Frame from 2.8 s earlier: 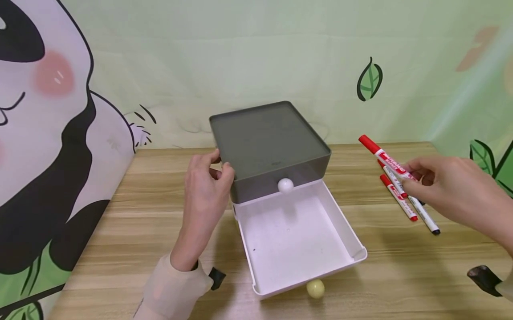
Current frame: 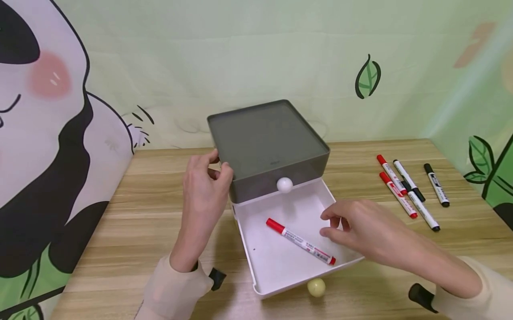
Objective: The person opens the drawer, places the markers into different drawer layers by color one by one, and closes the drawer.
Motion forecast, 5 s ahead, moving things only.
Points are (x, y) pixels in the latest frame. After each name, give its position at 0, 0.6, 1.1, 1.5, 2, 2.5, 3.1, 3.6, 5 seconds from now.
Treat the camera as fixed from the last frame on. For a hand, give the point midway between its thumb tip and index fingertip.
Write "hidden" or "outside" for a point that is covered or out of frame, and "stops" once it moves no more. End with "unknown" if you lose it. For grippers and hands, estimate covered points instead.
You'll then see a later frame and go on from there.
right hand: (314, 222) (329, 214) (355, 198) (375, 186) (390, 173) (393, 176) (389, 189) (384, 193) (384, 199)

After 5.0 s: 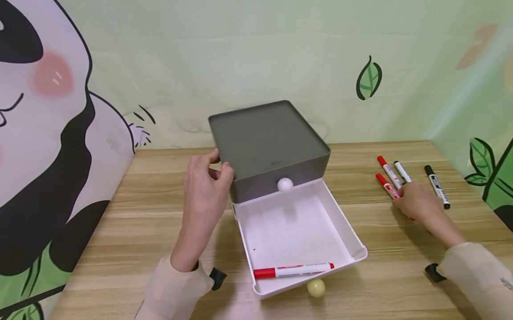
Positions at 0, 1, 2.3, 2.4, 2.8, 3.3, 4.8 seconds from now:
red whiteboard marker: (394, 194) (391, 183) (356, 196) (353, 197) (340, 202) (323, 211) (293, 265)
right hand: (384, 200) (384, 191) (358, 205) (355, 205) (342, 207) (326, 215) (302, 216)

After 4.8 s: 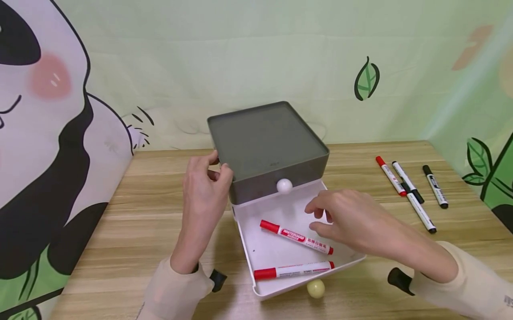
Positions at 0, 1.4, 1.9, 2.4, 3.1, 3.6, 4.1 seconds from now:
right hand: (301, 216) (372, 169) (385, 162) (387, 163) (380, 169) (376, 172) (375, 177)

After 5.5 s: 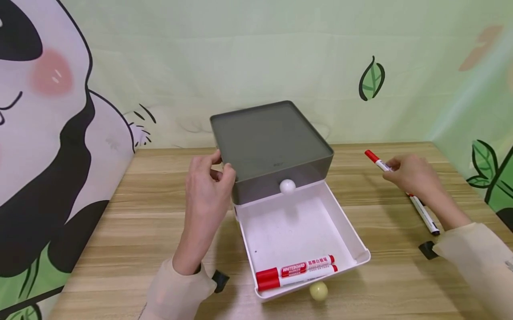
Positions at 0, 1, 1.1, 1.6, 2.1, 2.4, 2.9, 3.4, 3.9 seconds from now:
red whiteboard marker: (385, 167) (382, 165) (380, 167) (367, 181) (353, 191) (337, 201) (316, 213) (305, 217) (304, 256)
right hand: (372, 171) (372, 170) (371, 173) (362, 186) (349, 196) (335, 203) (316, 212) (305, 215) (311, 216)

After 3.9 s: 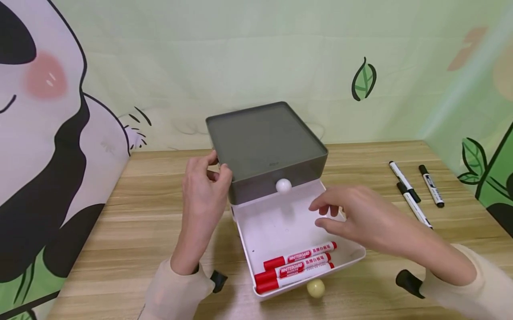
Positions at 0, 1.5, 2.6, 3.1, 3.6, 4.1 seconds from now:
red whiteboard marker: (295, 277) (295, 277) (295, 277) (294, 271) (286, 251) (278, 233)
red whiteboard marker: (293, 268) (293, 268) (293, 268) (292, 263) (284, 245) (278, 229)
red whiteboard marker: (301, 255) (301, 255) (301, 255) (299, 249) (292, 234) (285, 219)
white drawer with yellow knob: (297, 238) (297, 238) (296, 237) (296, 235) (290, 225) (285, 216)
right hand: (307, 214) (328, 271) (306, 287) (305, 277) (295, 257) (289, 239)

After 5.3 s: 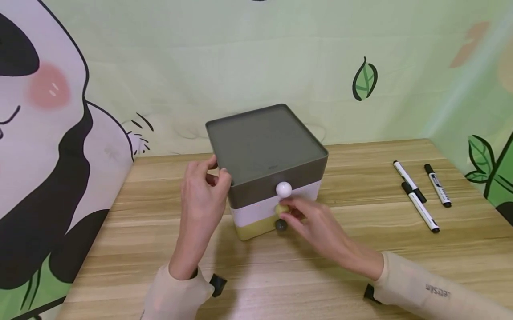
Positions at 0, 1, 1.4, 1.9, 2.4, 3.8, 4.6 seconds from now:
yellow drawer with gray knob: (272, 225) (272, 225) (272, 225) (274, 224) (280, 229) (294, 254) (295, 256)
right hand: (275, 207) (280, 220) (275, 221) (275, 221) (280, 235) (304, 287) (307, 291)

